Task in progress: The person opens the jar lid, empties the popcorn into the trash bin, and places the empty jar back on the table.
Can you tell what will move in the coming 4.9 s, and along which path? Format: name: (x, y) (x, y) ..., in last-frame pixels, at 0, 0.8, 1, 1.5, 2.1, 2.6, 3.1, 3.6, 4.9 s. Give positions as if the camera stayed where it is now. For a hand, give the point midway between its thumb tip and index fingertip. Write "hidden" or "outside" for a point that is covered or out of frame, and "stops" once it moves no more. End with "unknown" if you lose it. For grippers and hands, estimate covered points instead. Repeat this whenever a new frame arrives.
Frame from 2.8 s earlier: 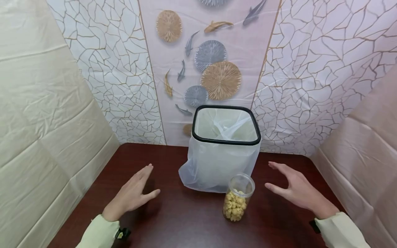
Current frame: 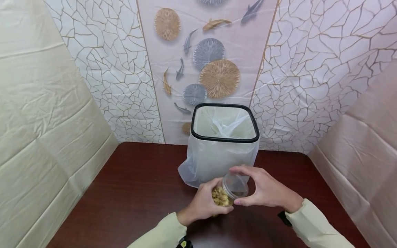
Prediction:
clear plastic jar: (225, 194) (194, 190) (192, 190) (193, 192) (195, 195) stops
clear round jar lid: (236, 185) (214, 185) (212, 184) (212, 186) (213, 190) stops
yellow popcorn: (221, 197) (193, 192) (192, 191) (191, 193) (191, 197) stops
left hand: (234, 193) (204, 187) (201, 185) (201, 188) (204, 194) (204, 198) (203, 193) stops
right hand: (235, 185) (216, 183) (213, 183) (213, 185) (213, 190) (215, 192) (213, 186) (215, 189) (215, 189)

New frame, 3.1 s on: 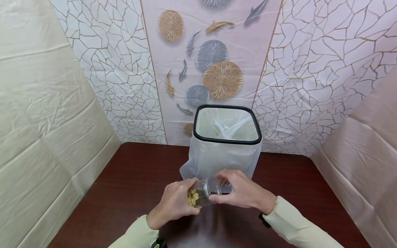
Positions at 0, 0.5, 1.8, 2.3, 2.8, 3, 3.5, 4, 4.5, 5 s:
clear plastic jar: (195, 196) (196, 196) (197, 196) (197, 195) (198, 196) (198, 196) (194, 194) (181, 193) (175, 194) (175, 193)
clear round jar lid: (214, 190) (214, 191) (215, 191) (216, 190) (218, 190) (218, 191) (225, 183) (244, 183) (248, 208) (249, 219)
yellow popcorn: (192, 197) (193, 198) (194, 197) (195, 197) (196, 197) (195, 198) (191, 195) (178, 194) (172, 196) (171, 196)
left hand: (204, 194) (205, 195) (205, 195) (207, 195) (207, 196) (207, 196) (204, 193) (190, 191) (184, 193) (184, 193)
right hand: (215, 188) (217, 190) (217, 190) (220, 185) (218, 189) (220, 189) (227, 182) (245, 182) (248, 206) (248, 217)

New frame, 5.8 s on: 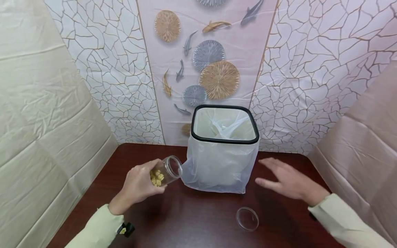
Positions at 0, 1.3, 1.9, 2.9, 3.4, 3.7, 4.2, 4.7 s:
clear plastic jar: (159, 175) (172, 114) (181, 111) (189, 99) (182, 105) (172, 116) (165, 144) (165, 159)
yellow popcorn: (156, 177) (176, 118) (197, 118) hidden hidden hidden hidden hidden
left hand: (169, 174) (184, 116) (193, 105) (209, 101) (193, 105) (185, 116) (174, 139) (174, 153)
right hand: (261, 169) (249, 127) unknown

